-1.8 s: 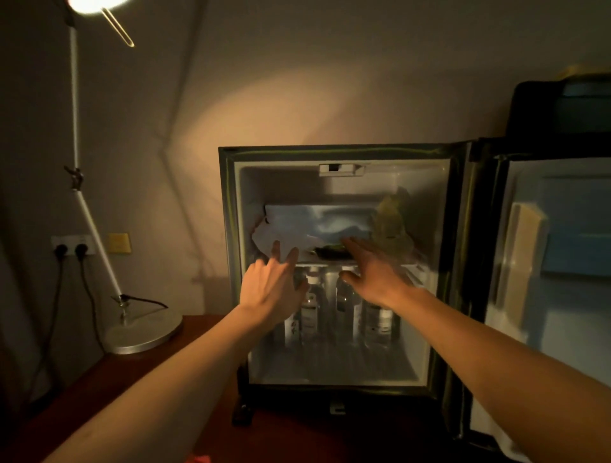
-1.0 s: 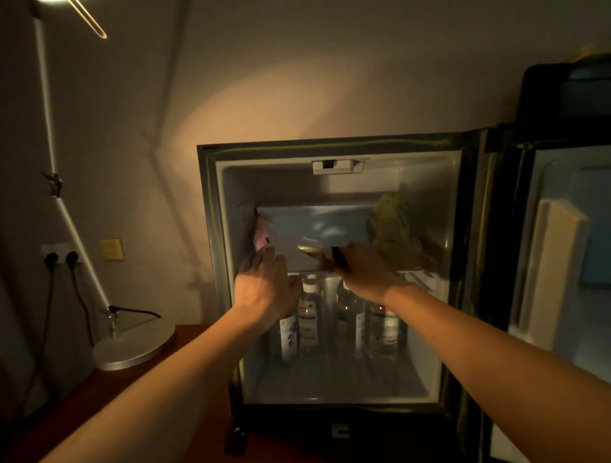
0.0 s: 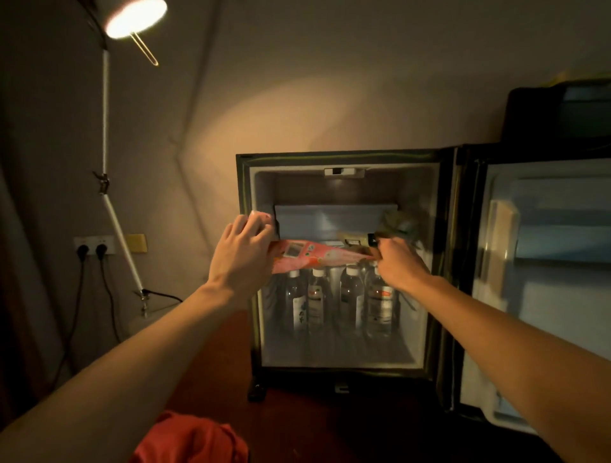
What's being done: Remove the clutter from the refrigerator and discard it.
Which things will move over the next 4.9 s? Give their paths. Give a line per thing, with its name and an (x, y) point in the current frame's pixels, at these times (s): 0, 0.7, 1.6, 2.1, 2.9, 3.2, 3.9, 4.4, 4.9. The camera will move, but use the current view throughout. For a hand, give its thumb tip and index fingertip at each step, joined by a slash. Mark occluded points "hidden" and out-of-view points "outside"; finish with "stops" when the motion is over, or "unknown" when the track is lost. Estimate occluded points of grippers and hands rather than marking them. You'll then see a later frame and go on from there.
pink snack bag: (310, 254) (300, 322) outside outside hidden outside outside outside hidden
small black and cream wrapper: (358, 241) (360, 262) (550, 451) outside hidden hidden hidden hidden hidden
left hand: (277, 250)/(270, 238) (274, 292)/(269, 297) (487, 438)/(503, 445) outside unknown
right hand: (384, 260)/(375, 256) (384, 271)/(375, 268) outside outside unknown

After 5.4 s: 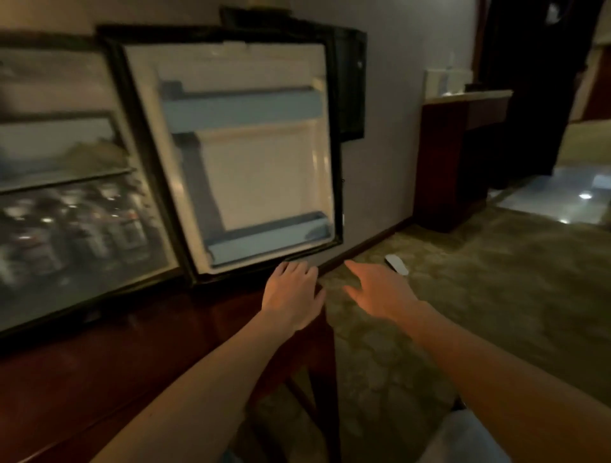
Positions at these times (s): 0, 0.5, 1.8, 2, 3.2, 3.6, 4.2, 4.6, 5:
yellow-green wrapper: (95, 157) (95, 157) (75, 157) (70, 158) (391, 293) (475, 354) (507, 392) (495, 420) (494, 413)
left hand: (328, 285)/(318, 267) (136, 256)/(126, 239) (30, 226)/(24, 222) (42, 224)/(36, 223) (373, 299)/(369, 288) (449, 346)/(445, 335) (483, 388)/(483, 376) (480, 403)/(480, 384) (474, 400)/(473, 382)
right hand: (342, 284)/(344, 255) (157, 245)/(153, 212) (71, 179)/(54, 167) (86, 183)/(65, 169) (414, 291)/(408, 282) (502, 355)/(491, 346) (525, 393)/(521, 385) (514, 429)/(504, 423) (508, 419)/(506, 408)

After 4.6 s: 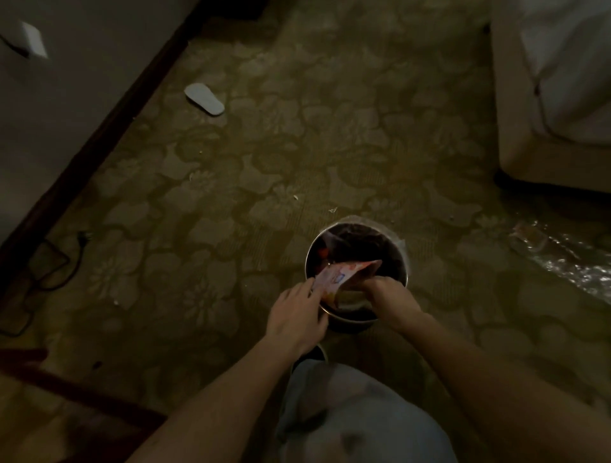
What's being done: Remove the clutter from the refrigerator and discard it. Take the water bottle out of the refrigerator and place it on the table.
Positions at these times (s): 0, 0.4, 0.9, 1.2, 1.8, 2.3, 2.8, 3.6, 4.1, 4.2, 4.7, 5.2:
left hand: (330, 308)/(326, 273) (322, 311)/(316, 279) (232, 366)/(216, 311) outside unknown
right hand: (371, 300)/(360, 295) (364, 301)/(360, 283) (290, 326)/(278, 297) outside unknown

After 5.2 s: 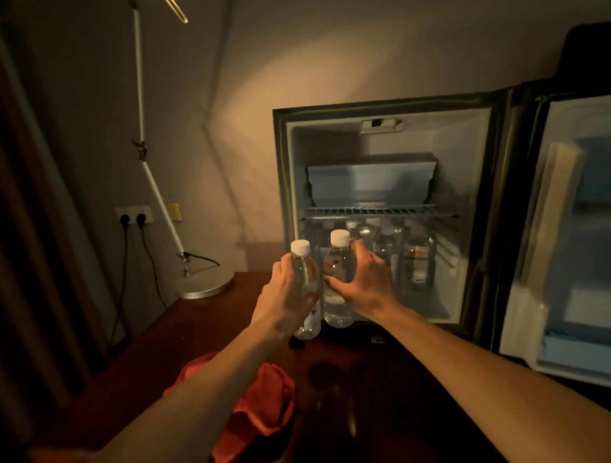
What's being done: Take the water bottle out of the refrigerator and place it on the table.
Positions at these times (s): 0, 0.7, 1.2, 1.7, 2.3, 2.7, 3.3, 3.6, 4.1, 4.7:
water bottle with white label: (305, 289) (98, 354) (74, 379) (84, 369) stops
water bottle with printed label: (339, 279) (162, 312) (112, 340) (122, 345) stops
water bottle with white side label: (386, 250) (386, 250) (386, 250) (386, 250) (386, 250) (386, 250) (386, 253) (384, 258) (290, 278) (181, 312)
water bottle with red and white label: (417, 258) (417, 258) (417, 258) (417, 258) (417, 258) (417, 258) (414, 250) (411, 255) (330, 279) (214, 300)
left hand: (321, 292)/(301, 264) (112, 350)/(67, 319) (85, 369)/(39, 345) (97, 364)/(55, 340) (188, 342)/(168, 333) (343, 295)/(330, 283) (401, 257)/(382, 245) (399, 261)/(378, 243) (312, 279)/(282, 265) (197, 311)/(170, 301)
right hand: (324, 278)/(343, 249) (132, 315)/(155, 285) (83, 348)/(103, 313) (97, 356)/(112, 315) (236, 330)/(248, 295) (377, 287)/(380, 262) (401, 251)/(407, 241) (398, 261)/(405, 248) (310, 281)/(330, 251) (200, 306)/(209, 275)

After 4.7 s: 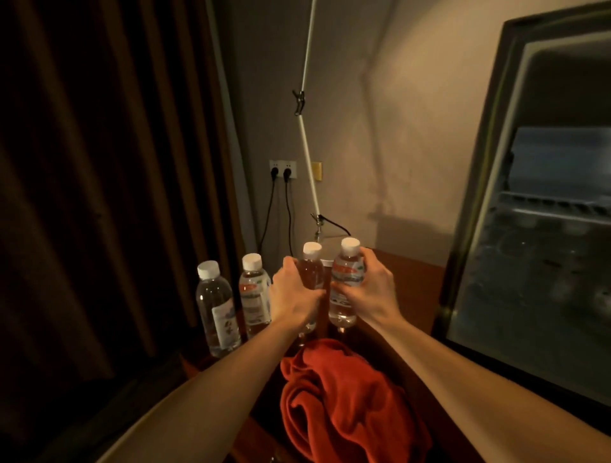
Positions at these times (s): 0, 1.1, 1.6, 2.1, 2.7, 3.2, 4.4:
water bottle with white side label: (310, 284) (295, 279) stops
water bottle with red and white label: (347, 284) (336, 276) stops
clear water bottle: outside outside outside outside outside (509, 327) (356, 306)
clear water bottle: outside outside outside outside outside (568, 337) (391, 310)
left hand: (326, 289)/(302, 271) (369, 298)/(344, 278) outside/(587, 316) outside outside (525, 341)/(491, 287) (376, 319)/(351, 280)
right hand: (330, 286)/(346, 253) (444, 309)/(440, 297) outside outside outside (538, 330)/(584, 292) (372, 315)/(396, 280)

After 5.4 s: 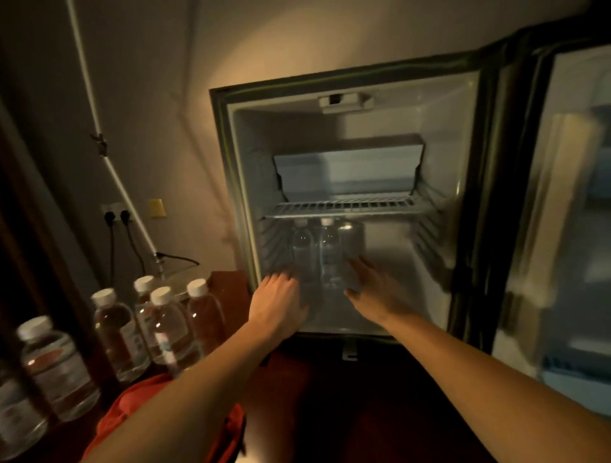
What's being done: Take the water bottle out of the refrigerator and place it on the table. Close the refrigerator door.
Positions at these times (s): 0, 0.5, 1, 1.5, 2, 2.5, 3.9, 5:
clear unlabeled water bottle: (303, 250) (306, 247) (306, 249) (298, 263) (179, 325) outside outside hidden
clear unlabeled water bottle: (329, 253) (331, 248) (331, 247) (331, 262) (237, 300) (54, 373) (35, 406) hidden
left hand: (311, 297)/(301, 277) (326, 248)/(307, 232) (319, 256)/(298, 235) (319, 270)/(288, 248) (202, 316)/(170, 286) (29, 407)/outside (168, 388)/(151, 369) outside
right hand: (347, 288)/(346, 254) (323, 263)/(329, 244) (315, 252)/(336, 242) (312, 267)/(329, 252) (216, 304)/(245, 259) (36, 383)/(72, 335) (199, 365)/(213, 335) outside

